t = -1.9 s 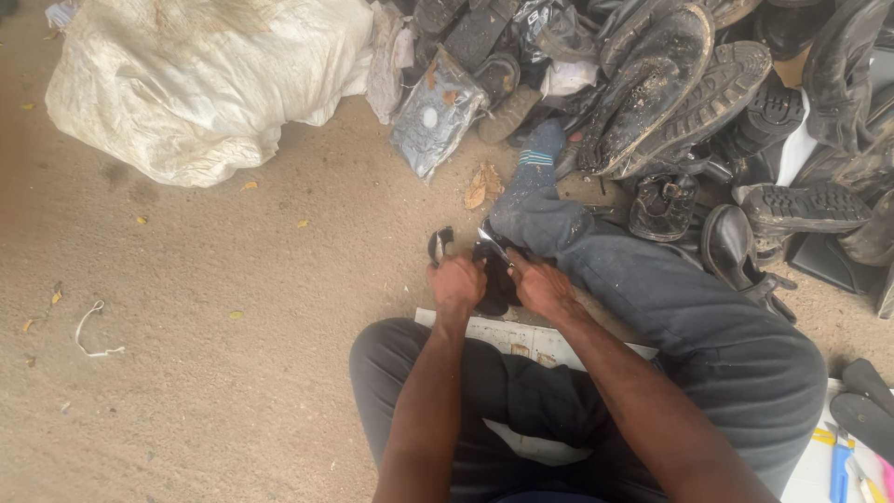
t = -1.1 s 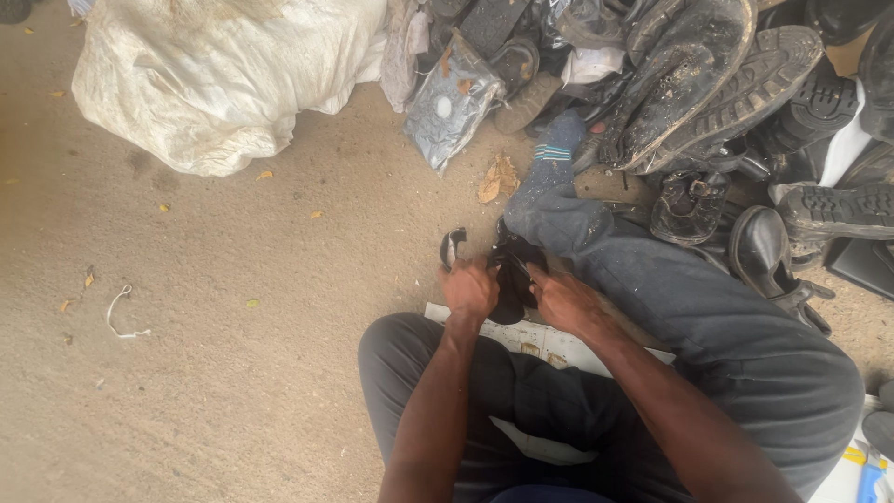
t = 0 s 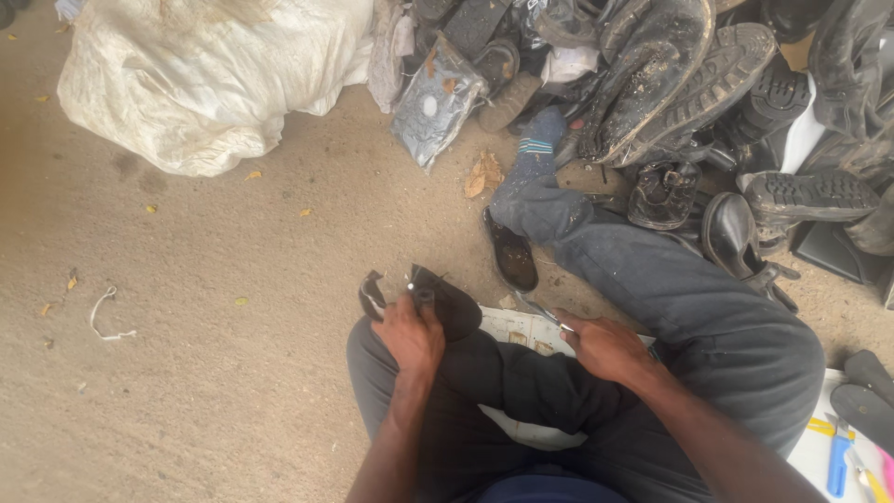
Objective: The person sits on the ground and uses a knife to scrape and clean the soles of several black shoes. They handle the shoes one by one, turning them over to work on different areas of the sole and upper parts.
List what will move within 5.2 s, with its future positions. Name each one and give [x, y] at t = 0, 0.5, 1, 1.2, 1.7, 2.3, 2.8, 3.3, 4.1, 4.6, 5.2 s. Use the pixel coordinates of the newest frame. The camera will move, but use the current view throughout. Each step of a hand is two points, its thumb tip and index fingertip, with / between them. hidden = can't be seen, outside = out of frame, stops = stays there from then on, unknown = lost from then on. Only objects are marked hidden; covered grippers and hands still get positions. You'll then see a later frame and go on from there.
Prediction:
knife with a steel blade: [546, 314] [552, 299] [535, 286] [532, 287] [532, 306] [546, 306] [573, 276] [538, 287] [547, 314] [539, 311] [529, 321]
small black shoe sole: [511, 251] [511, 251] [511, 251] [511, 251] [511, 251] [529, 255] [469, 256] [288, 186] [14, 78] stops
small black shoe upper with strap: [430, 302] [462, 258] [467, 254] [472, 247] [394, 219] hidden hidden hidden hidden hidden hidden
black slip-on shoe (sole): [650, 77] [650, 77] [650, 77] [650, 77] [650, 77] [650, 77] [650, 77] [650, 77] [459, 205] [443, 248] [462, 252]
left hand: [433, 293]/[425, 296] [478, 264]/[468, 238] [511, 254]/[483, 235] [497, 254]/[484, 238] [408, 216]/[394, 218] [545, 209]/[539, 200] [467, 270]/[473, 273] [517, 61]/[513, 59] [433, 206]/[427, 205] [441, 265]/[432, 258] [467, 270]/[464, 250]
right hand: [555, 332]/[546, 308] [562, 309]/[561, 299] [544, 299]/[541, 284] [541, 300]/[536, 285] [545, 321]/[539, 304] [557, 316]/[554, 305] [585, 299]/[584, 276] [550, 302]/[547, 286] [560, 331]/[553, 313] [551, 329]/[551, 308] [540, 343]/[541, 321]

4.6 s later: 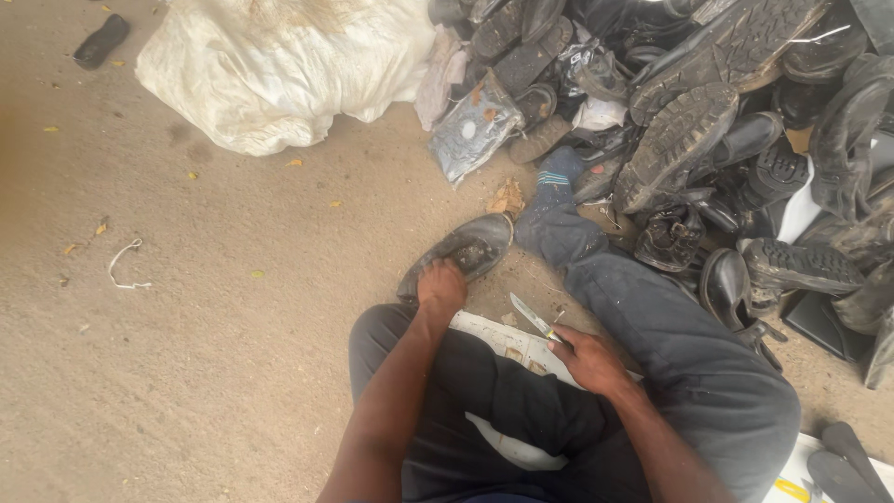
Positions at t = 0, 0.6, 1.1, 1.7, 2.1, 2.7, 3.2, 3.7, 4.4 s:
knife with a steel blade: [541, 326] [532, 331] [533, 307] [486, 270] [489, 273] [497, 291] [498, 308] [485, 322] [542, 379]
black slip-on shoe (sole): [460, 254] [477, 260] [481, 260] [486, 258] [487, 259] [488, 258] [493, 259] [493, 268] [530, 292]
left hand: [455, 269]/[448, 263] [479, 278]/[480, 259] [475, 281]/[476, 278] [484, 288]/[485, 284] [484, 288]/[485, 286] [480, 283]/[477, 273] [481, 286]/[478, 274] [488, 286]/[490, 279] [537, 301]/[539, 294]
right hand: [550, 344]/[552, 326] [539, 351]/[542, 333] [541, 327]/[543, 305] [501, 294]/[499, 271] [511, 305]/[506, 281] [512, 312]/[510, 289] [501, 322]/[494, 328] [481, 329]/[475, 334] [540, 393]/[546, 381]

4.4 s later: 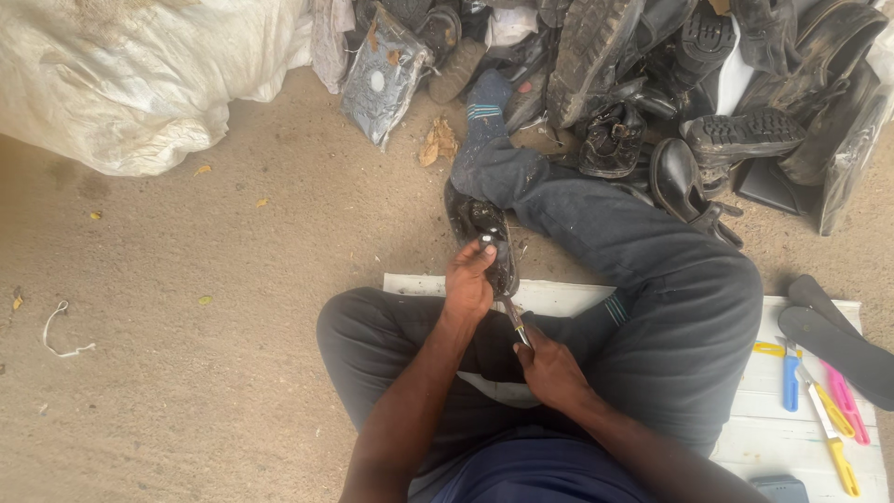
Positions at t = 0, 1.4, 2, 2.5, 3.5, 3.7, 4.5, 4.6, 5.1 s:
knife with a steel blade: [517, 324] [514, 312] [503, 246] [484, 263] [476, 274] [467, 258] [494, 255] [498, 250] [481, 278]
black slip-on shoe (sole): [483, 242] [499, 243] [430, 248] [424, 244] [433, 231] [434, 232] [456, 228] [462, 223] [452, 234]
black slip-on shoe upper: hidden hidden [467, 210] [451, 208] [417, 209] [417, 209] [468, 192] [471, 190] [436, 201]
left hand: [492, 249]/[493, 240] [500, 280]/[505, 260] [486, 233]/[478, 227] [467, 212]/[467, 207] [429, 198]/[422, 192] [424, 202]/[418, 194] [486, 219]/[473, 212] [488, 217]/[476, 211] [454, 204]/[456, 203]
right hand: [518, 338]/[522, 324] [507, 317]/[503, 313] [507, 261]/[505, 257] [488, 280]/[488, 275] [478, 286]/[479, 275] [469, 273]/[470, 271] [493, 266]/[495, 258] [497, 256]/[497, 251] [484, 288]/[488, 291]

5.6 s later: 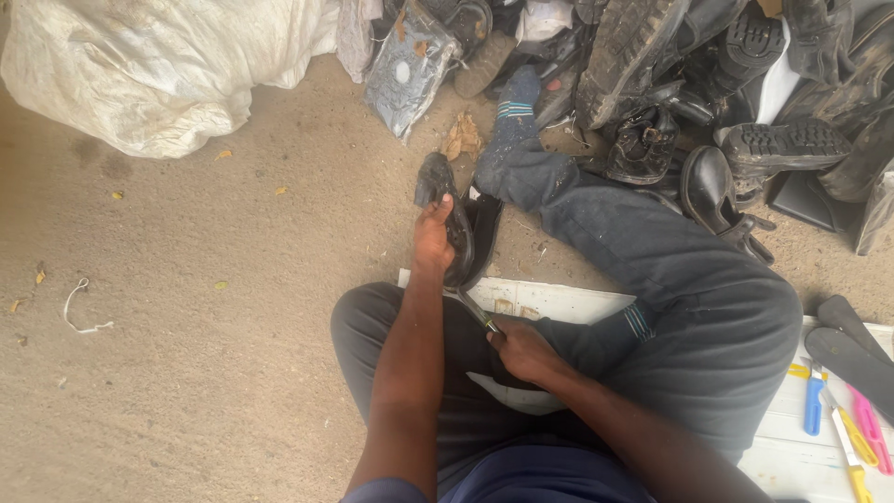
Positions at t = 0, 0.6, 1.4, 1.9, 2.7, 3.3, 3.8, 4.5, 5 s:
knife with a steel blade: [483, 319] [506, 311] [501, 337] [522, 307] [517, 237] [496, 226] [498, 236] [485, 242] [492, 298]
black slip-on shoe (sole): [471, 238] [482, 230] [526, 246] [507, 237] stops
black slip-on shoe upper: [443, 210] [463, 205] [484, 212] [483, 214] [454, 222] [452, 224] [450, 225] [445, 243] [429, 259]
left hand: [455, 195]/[455, 200] [495, 244]/[462, 233] [515, 233]/[505, 241] [498, 225]/[499, 232] [469, 219]/[453, 183] [471, 209]/[468, 202] [470, 209]/[465, 203] [456, 216]/[449, 213] [430, 230]/[425, 226]
right hand: [491, 335]/[497, 343] [513, 335]/[519, 334] [504, 361]/[506, 356] [516, 323]/[519, 310] [520, 262]/[527, 238] [506, 241]/[505, 224] [504, 251]/[500, 233] [500, 262]/[496, 246] [500, 300]/[490, 288]

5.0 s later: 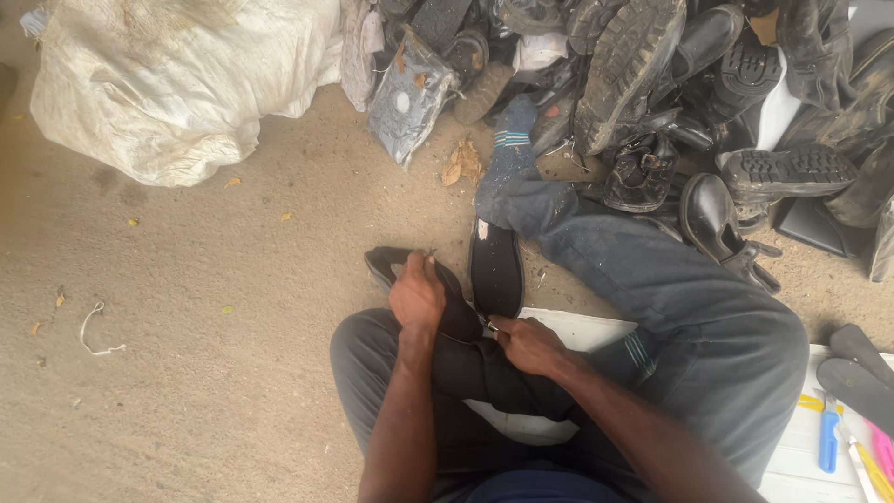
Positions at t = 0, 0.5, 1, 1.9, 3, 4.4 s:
knife with a steel blade: [489, 326] [488, 297] [530, 301] [512, 313] [553, 262] [514, 280]
black slip-on shoe upper: [425, 288] [401, 289] [301, 264] hidden hidden hidden
black insole: [496, 268] [496, 268] [496, 268] [484, 260] outside outside
black strap shoe with treaded sole: [629, 71] [629, 71] [629, 71] [629, 71] [629, 71] [553, 46]
left hand: [426, 259]/[421, 254] [372, 259]/[363, 255] [287, 262]/[284, 264] [496, 282]/[469, 262] [487, 282]/[466, 278] [569, 69]/[556, 55]
right hand: [497, 328]/[488, 315] [501, 320]/[495, 313] [541, 323]/[541, 297] [519, 324]/[513, 304] [563, 281]/[566, 264] [525, 297]/[523, 295]

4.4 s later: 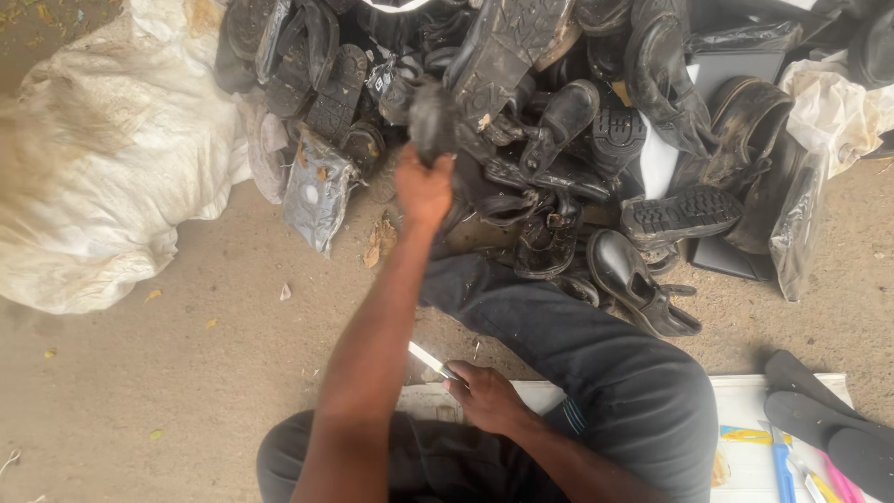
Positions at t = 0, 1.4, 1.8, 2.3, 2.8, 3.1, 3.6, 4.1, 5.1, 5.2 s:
knife with a steel blade: [437, 366] [425, 409] [423, 370] [402, 349] [404, 351] [403, 354] [403, 351] [391, 383] [406, 390] [430, 375]
black strap shoe with treaded sole: [436, 133] [350, 323] [366, 330] [363, 327] [365, 327] [365, 328] [364, 327] [364, 331] [383, 330] [397, 334]
left hand: [447, 159]/[434, 146] [361, 353]/[363, 339] [376, 350]/[375, 343] [380, 350]/[381, 346] [380, 346]/[379, 340] [376, 342]/[373, 336] [374, 340]/[369, 334] [371, 341]/[366, 335] [389, 360]/[379, 360] [418, 357]/[409, 356]
right hand: [449, 384]/[450, 380] [442, 444]/[446, 412] [437, 391]/[435, 368] [413, 366]/[414, 351] [408, 364]/[413, 351] [409, 369]/[416, 357] [412, 364]/[407, 357] [388, 389]/[386, 387] [409, 409]/[413, 393] [429, 391]/[431, 378]

